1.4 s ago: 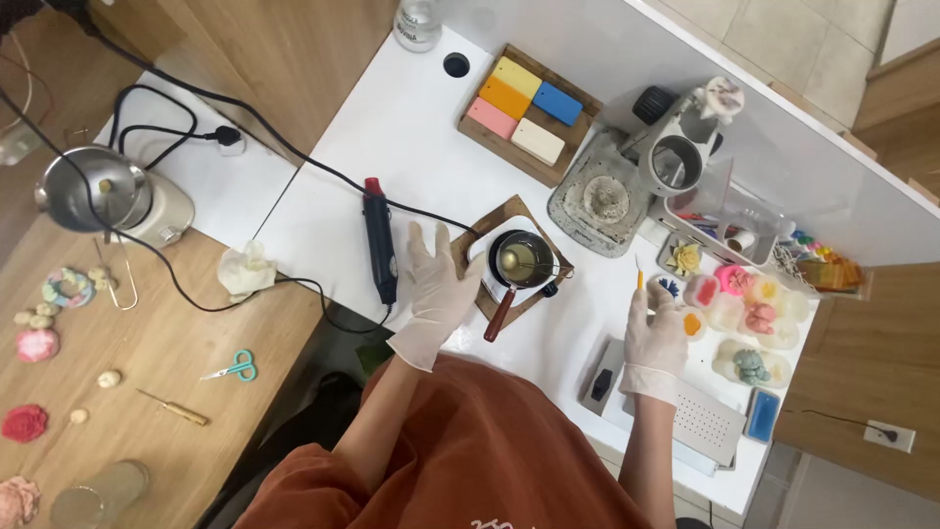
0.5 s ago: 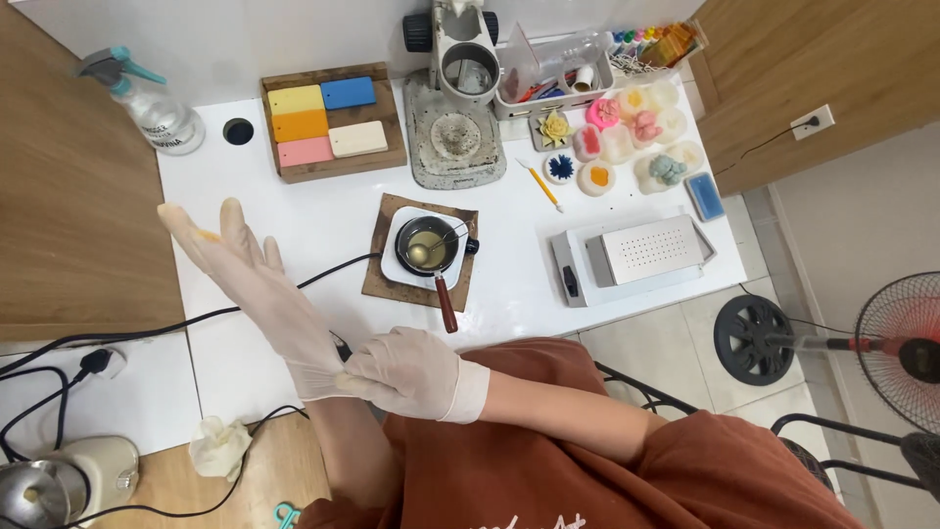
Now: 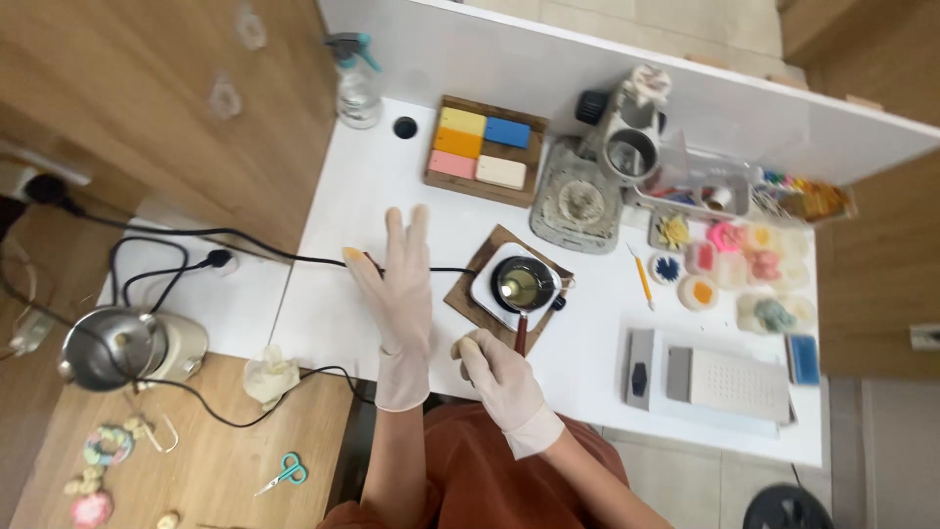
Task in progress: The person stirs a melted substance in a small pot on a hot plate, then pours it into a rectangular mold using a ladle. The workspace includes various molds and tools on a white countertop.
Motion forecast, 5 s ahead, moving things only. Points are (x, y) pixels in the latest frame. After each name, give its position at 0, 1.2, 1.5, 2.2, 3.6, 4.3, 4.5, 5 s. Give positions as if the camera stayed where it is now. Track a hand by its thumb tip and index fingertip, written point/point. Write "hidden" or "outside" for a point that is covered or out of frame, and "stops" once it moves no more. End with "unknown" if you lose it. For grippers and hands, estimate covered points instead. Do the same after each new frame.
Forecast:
left hand: (357, 255)/(399, 210) (368, 253)/(374, 225) (397, 252)/(380, 229) (592, 342)/(550, 291) (687, 342)/(677, 329) (727, 305)/(720, 296) (729, 302)/(720, 293) (733, 309)/(721, 300)
right hand: (467, 346)/(457, 359) (536, 300)/(519, 305) (548, 294)/(531, 300) (722, 331)/(698, 336) (697, 291)/(720, 269) (689, 297)/(724, 262) (713, 298)/(751, 266) (709, 327)/(732, 292)

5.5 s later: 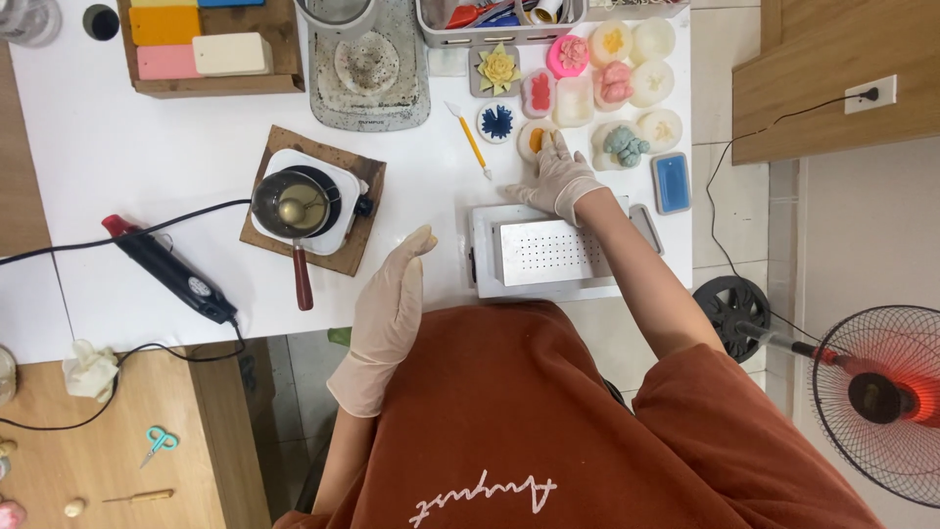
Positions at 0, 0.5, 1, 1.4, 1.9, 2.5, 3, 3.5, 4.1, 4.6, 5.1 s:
small steel pot with wooden handle: (294, 204) (294, 204) (294, 204) (294, 204) (294, 204) (253, 220) (255, 207) (262, 194) (258, 195) (252, 195) (241, 192)
small metal ladle: (298, 209) (298, 209) (298, 209) (298, 209) (298, 209) (221, 244) (218, 222) (192, 214) (183, 212) (174, 208) (190, 183)
left hand: (415, 263)/(423, 234) (416, 280)/(423, 249) (376, 302)/(387, 274) (369, 310)/(371, 278) (248, 308)/(206, 298) (239, 285)/(269, 281) (232, 274)/(259, 267) (239, 268)/(263, 264) (237, 267)/(262, 260) (235, 266)/(262, 262) (219, 260)/(246, 255)
right hand: (503, 196)/(539, 138) (502, 195)/(542, 136) (532, 183)/(556, 158) (503, 174)/(520, 127) (372, 198)/(378, 142) (204, 222)/(192, 216) (226, 186)/(226, 195) (213, 198)/(207, 192) (217, 200)/(206, 191) (206, 196)/(213, 190) (284, 173)/(295, 164)

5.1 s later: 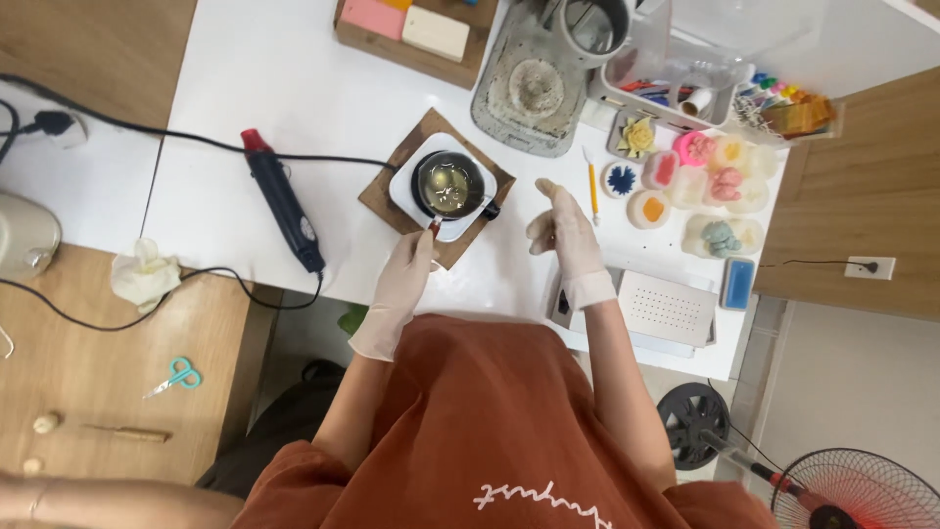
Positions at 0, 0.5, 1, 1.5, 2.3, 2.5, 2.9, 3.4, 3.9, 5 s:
small steel pot with wooden handle: (448, 185) (467, 157) stops
left hand: (427, 236)/(431, 240) (493, 181)/(432, 125) (515, 181)/(464, 128) (562, 31)/outside unknown
right hand: (560, 188)/(541, 182) (697, 245)/(693, 236) (669, 232)/(669, 235) (665, 236)/(664, 245) (655, 265)/(651, 275) (675, 236)/(668, 251) (673, 233)/(667, 245) (657, 221)/(663, 225) (662, 215)/(658, 227) (662, 211)/(656, 227)

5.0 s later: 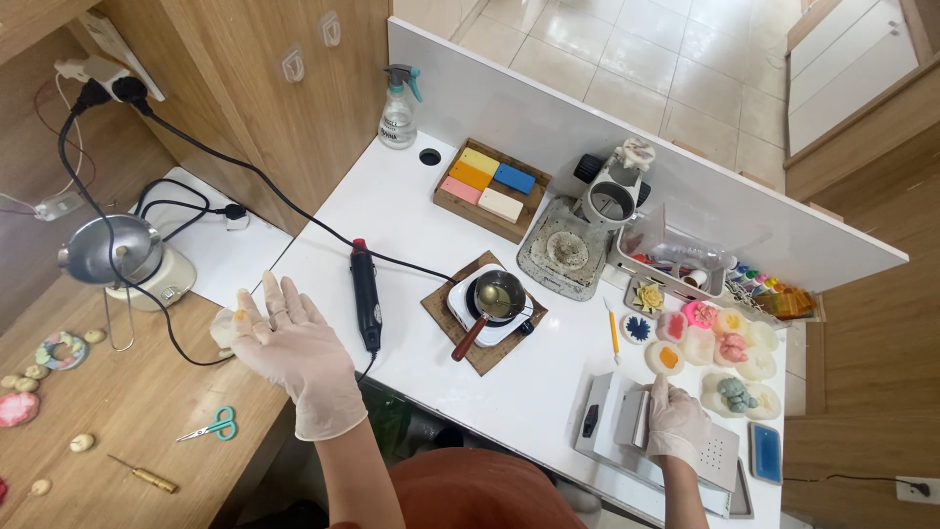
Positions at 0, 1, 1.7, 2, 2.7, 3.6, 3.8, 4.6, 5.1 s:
left hand: (235, 319)/(243, 291) (245, 313)/(255, 279) (243, 319)/(256, 279) (246, 290)/(278, 244) (416, 304)/(492, 419) (334, 240)/(378, 219) (330, 248)/(370, 227) (504, 259)/(450, 220) (512, 256)/(454, 218)

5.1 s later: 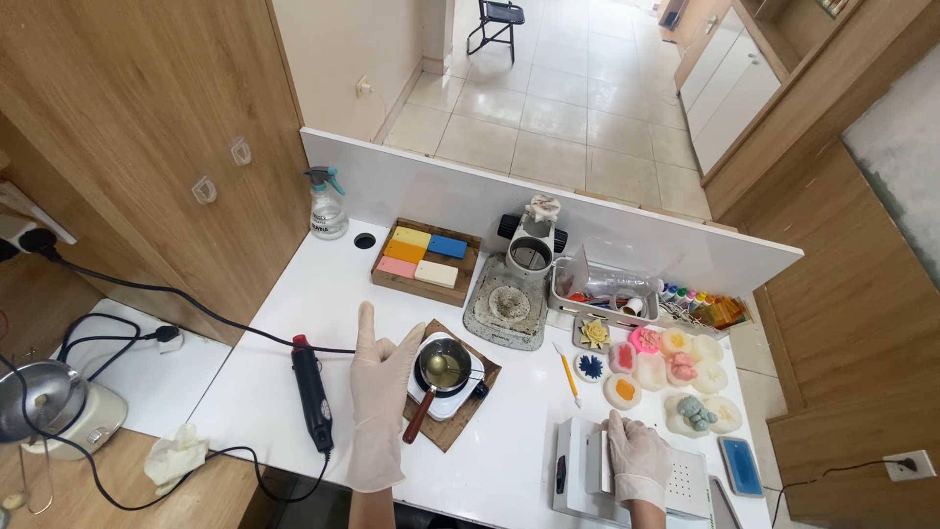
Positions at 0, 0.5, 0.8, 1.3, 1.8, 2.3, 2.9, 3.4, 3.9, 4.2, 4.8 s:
left hand: (422, 333)/(362, 309) (427, 331)/(374, 305) (424, 330)/(374, 304) (438, 325)/(384, 293) (469, 326)/(444, 307) (508, 336)/(475, 312) (485, 331)/(469, 328) (498, 393)/(474, 380) (445, 411)/(403, 401) (377, 434)/(361, 427) (366, 459)/(381, 470)
right hand: (613, 414)/(618, 430) (610, 416)/(614, 432) (610, 417)/(616, 429) (615, 412)/(619, 416) (548, 410)/(544, 431) (471, 437)/(473, 458) (482, 469)/(502, 487) (560, 524)/outside (514, 523)/outside (482, 402)/(477, 419) (458, 386)/(473, 372)

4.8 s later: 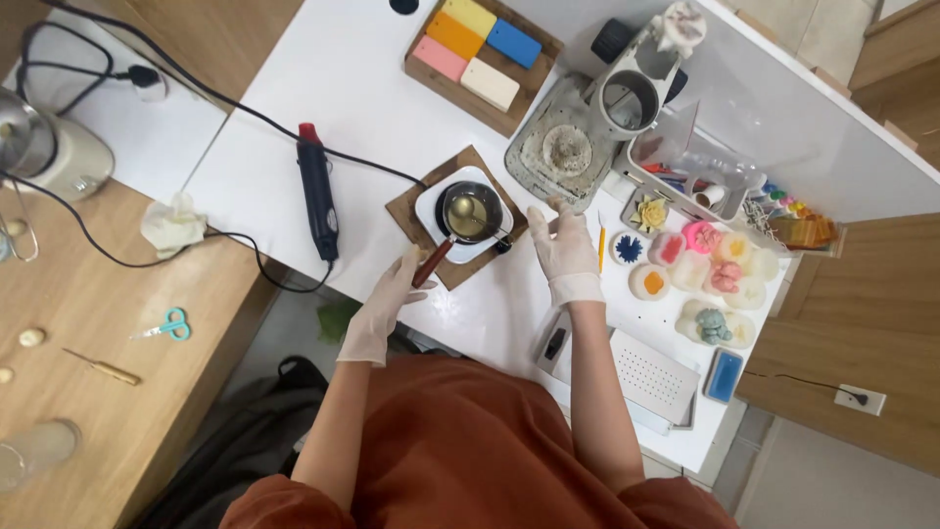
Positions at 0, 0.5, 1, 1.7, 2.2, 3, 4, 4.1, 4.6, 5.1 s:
small steel pot with wooden handle: (468, 213) (467, 193) (464, 195) (466, 191) stops
small metal ladle: (468, 210) (467, 189) (466, 205) (470, 200) (470, 187) (477, 196) (480, 192) (474, 183) (471, 185) (483, 200)
left hand: (415, 250)/(424, 258) (437, 236)/(446, 246) (452, 245)/(461, 273) (469, 247)/(474, 264) (473, 244)/(474, 251) stops
right hand: (533, 213)/(554, 200) (497, 194)/(506, 176) (490, 196)/(490, 199) (489, 173)/(497, 180) (483, 153)/(492, 159) (482, 156)/(491, 162) (487, 152)/(497, 159) (485, 149)/(495, 154) (482, 156)/(493, 161) (488, 162)/(495, 156)

